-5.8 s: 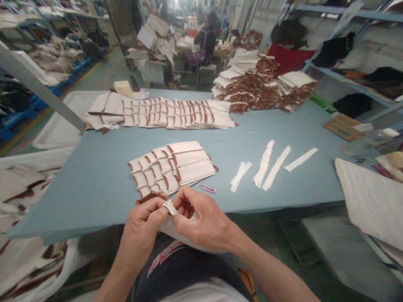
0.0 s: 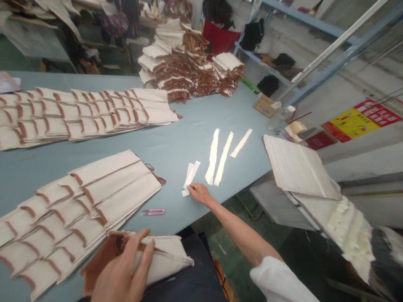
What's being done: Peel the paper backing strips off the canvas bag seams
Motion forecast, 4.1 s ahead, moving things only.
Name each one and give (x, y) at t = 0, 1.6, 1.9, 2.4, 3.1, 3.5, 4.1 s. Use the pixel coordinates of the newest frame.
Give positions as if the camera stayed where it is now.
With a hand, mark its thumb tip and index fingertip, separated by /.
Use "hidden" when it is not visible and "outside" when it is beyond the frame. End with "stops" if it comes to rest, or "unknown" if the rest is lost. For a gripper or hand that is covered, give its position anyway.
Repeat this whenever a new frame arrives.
cream canvas bag with brown lining: (148, 260) (164, 242) (162, 250) (145, 271) outside outside outside
white paper strip: (192, 175) (202, 130) (176, 156) hidden outside outside outside
left hand: (145, 249)/(149, 231) (189, 207)/(185, 201) (173, 216)/(169, 212) unknown
right hand: (185, 193)/(187, 187) (206, 125)/(202, 130) (172, 143)/(175, 157) unknown

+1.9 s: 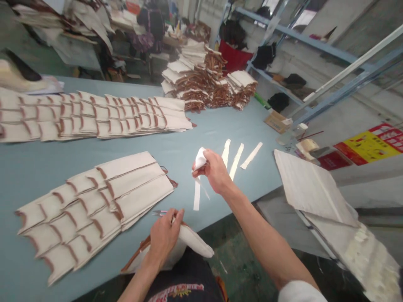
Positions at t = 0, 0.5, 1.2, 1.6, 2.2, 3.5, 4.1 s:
cream canvas bag with brown lining: (173, 250) (162, 265) outside outside outside outside outside
white paper strip: (200, 159) hidden (72, 291) outside outside outside outside

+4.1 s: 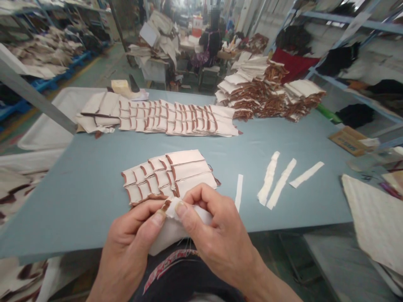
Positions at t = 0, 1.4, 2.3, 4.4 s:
cream canvas bag with brown lining: (170, 231) (170, 227) (164, 226) (174, 286)
white paper strip: (179, 210) (187, 213) (181, 219) outside
left hand: (161, 212)/(171, 208) (170, 213)/(171, 214) (167, 220)/(174, 224) (157, 260)/(149, 282)
right hand: (175, 203)/(183, 218) (177, 206)/(186, 216) (173, 216)/(186, 224) (243, 287)/(241, 289)

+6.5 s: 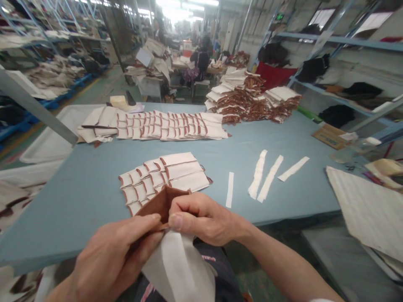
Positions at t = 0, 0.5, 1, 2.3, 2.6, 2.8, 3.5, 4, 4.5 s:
cream canvas bag with brown lining: (176, 256) (174, 263) (167, 266) (162, 249) (154, 231) (179, 230) (186, 220) (198, 227) (191, 238)
white paper strip: (178, 268) (172, 278) (158, 277) hidden hidden (140, 243) (173, 220) hidden hidden
right hand: (157, 242)/(184, 232) (160, 252)/(175, 252) (154, 249)/(164, 252) (176, 215)/(176, 217) (184, 193)/(183, 201) (185, 172)/(195, 180) (197, 156)/(205, 162) (187, 181)/(200, 183) (180, 191)/(192, 192)

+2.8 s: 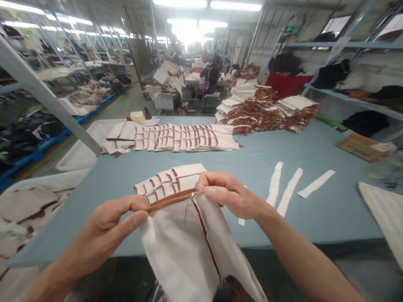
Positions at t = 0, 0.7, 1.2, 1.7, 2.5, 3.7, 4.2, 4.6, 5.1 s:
cream canvas bag with brown lining: (192, 252) (198, 240) (211, 251) (203, 261) (180, 260) (192, 278) (188, 290) (190, 295) (192, 290)
white paper strip: (154, 260) (186, 240) hidden hidden hidden hidden hidden hidden hidden
left hand: (145, 211)/(138, 229) (175, 196)/(158, 208) (191, 203)/(195, 209) (194, 215)/(186, 228) (178, 219)/(171, 231) (155, 243)/(182, 242) (160, 240)/(167, 244) (170, 251)/(164, 270) (177, 230)/(169, 248)
right hand: (198, 193)/(207, 200) (209, 173)/(217, 179) (200, 202)/(212, 203) (194, 211)/(204, 210) (184, 226)/(187, 225) (186, 243)/(186, 241) (185, 247)/(182, 251) (188, 258)/(191, 262) (193, 244)/(201, 247)

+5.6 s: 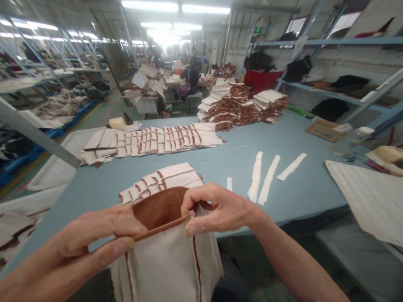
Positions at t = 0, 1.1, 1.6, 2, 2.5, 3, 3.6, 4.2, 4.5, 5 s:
cream canvas bag with brown lining: (167, 256) (163, 273) (164, 275) (169, 272) (168, 269) (167, 271) (168, 271) (162, 279) (160, 278) (153, 279)
left hand: (127, 234)/(134, 239) (145, 228)/(146, 247) (150, 229)/(148, 255) (155, 231)/(154, 250) (151, 229)/(151, 247) (150, 234)/(148, 253) (148, 239)/(146, 254) (143, 252)/(129, 268) (139, 251)/(130, 268) (139, 241)/(139, 256)
right hand: (174, 242)/(185, 223) (148, 252)/(161, 237) (160, 236)/(166, 233) (158, 242)/(172, 234) (160, 237)/(165, 235) (162, 233)/(160, 236) (164, 236)/(166, 242) (159, 249)/(162, 248) (158, 237)/(153, 239) (154, 234)/(155, 243)

